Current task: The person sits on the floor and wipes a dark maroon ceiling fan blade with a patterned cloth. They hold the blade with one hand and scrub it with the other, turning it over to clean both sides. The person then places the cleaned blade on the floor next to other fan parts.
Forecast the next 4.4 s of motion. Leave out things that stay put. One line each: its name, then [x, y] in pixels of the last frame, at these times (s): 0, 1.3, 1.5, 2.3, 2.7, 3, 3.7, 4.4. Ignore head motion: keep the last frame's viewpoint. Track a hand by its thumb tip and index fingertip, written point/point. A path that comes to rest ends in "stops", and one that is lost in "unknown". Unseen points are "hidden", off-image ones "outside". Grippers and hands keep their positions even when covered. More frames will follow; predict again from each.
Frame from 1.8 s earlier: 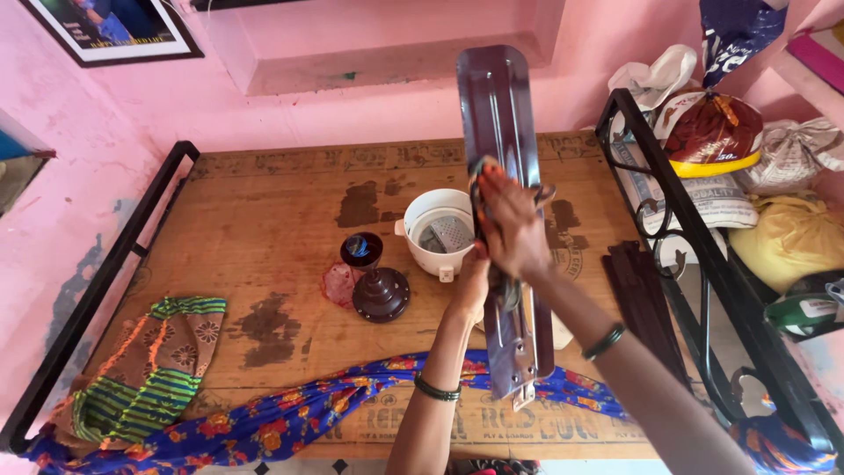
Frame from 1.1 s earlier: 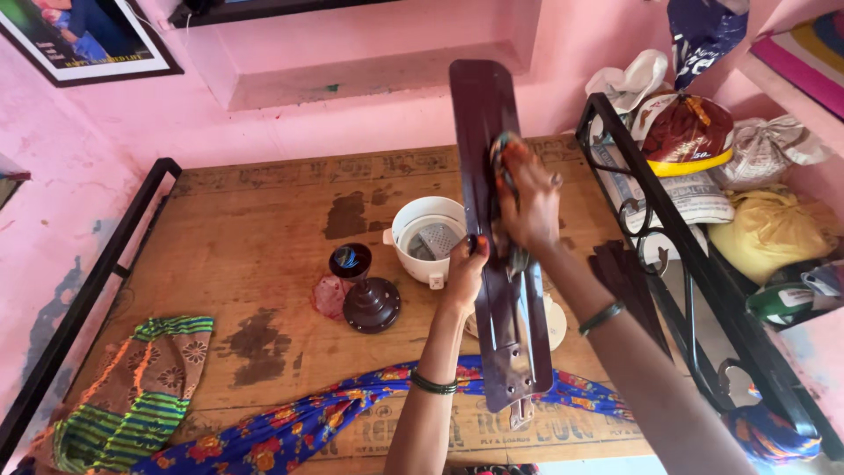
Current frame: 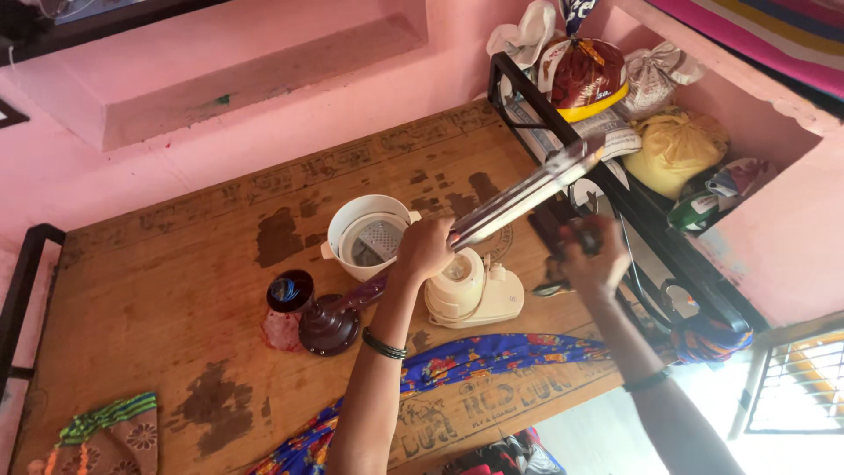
dark maroon ceiling fan blade: [468, 230] [611, 256] [610, 252] [600, 250] [592, 252] [588, 254] [579, 241] [579, 241]
dark patterned wiping cloth: [570, 253] [647, 336] [646, 329] [625, 329] [619, 333] [610, 336] [499, 263] [488, 257]
left hand: [456, 237]/[451, 233] [516, 287]/[502, 250] [506, 295]/[490, 258] [494, 290]/[481, 256] [500, 295]/[481, 254] [501, 295]/[480, 254] [474, 289]/[448, 259] [474, 294]/[441, 258]
right hand: [564, 230]/[580, 220] [657, 306]/[655, 304] [656, 302]/[655, 298] [636, 302]/[639, 310] [631, 308]/[630, 314] [631, 314]/[624, 319] [495, 250]/[496, 247] [489, 250]/[482, 237]

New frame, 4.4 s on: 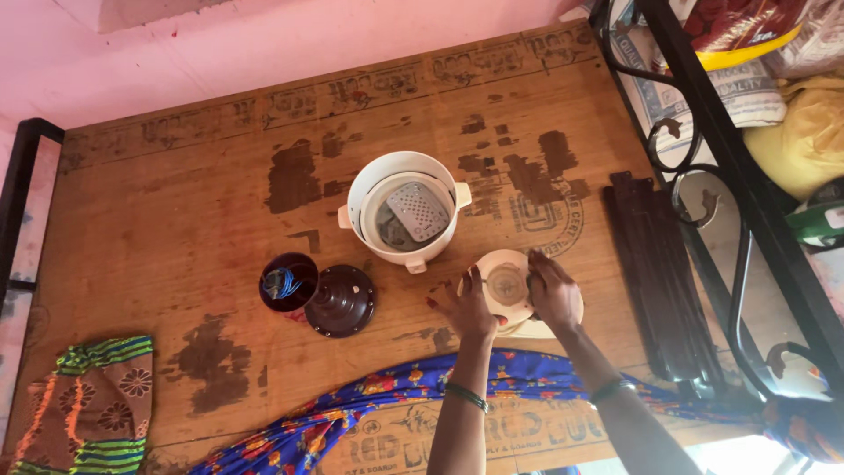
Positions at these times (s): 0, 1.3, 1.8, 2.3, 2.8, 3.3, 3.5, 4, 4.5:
dark patterned wiping cloth: [534, 285] [518, 280] [515, 294] [606, 311] [566, 288] [557, 272] [558, 282] [550, 285] [534, 283]
right hand: [538, 274]/[533, 256] [522, 271]/[525, 254] [530, 279]/[531, 262] [628, 304]/[631, 295] [593, 268]/[600, 259] [516, 291]/[523, 283] [535, 302]/[522, 295] [521, 296]/[531, 285] [512, 307]/[511, 296]

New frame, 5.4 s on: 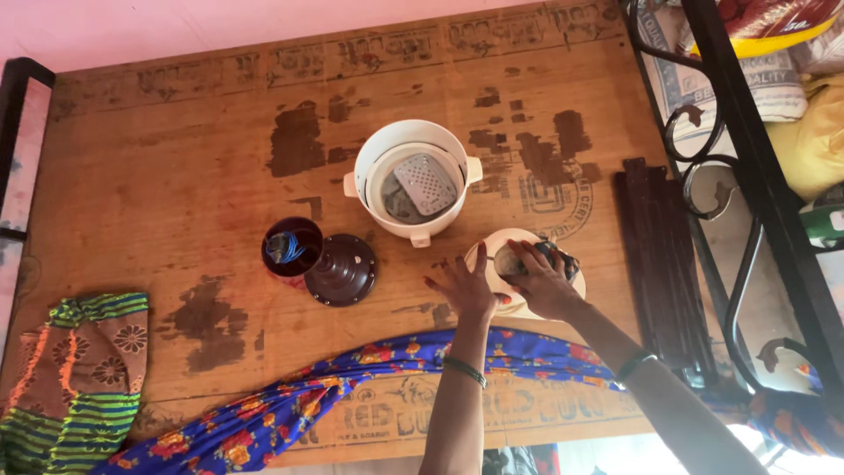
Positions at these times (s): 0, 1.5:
dark patterned wiping cloth: [550, 261] [519, 265]

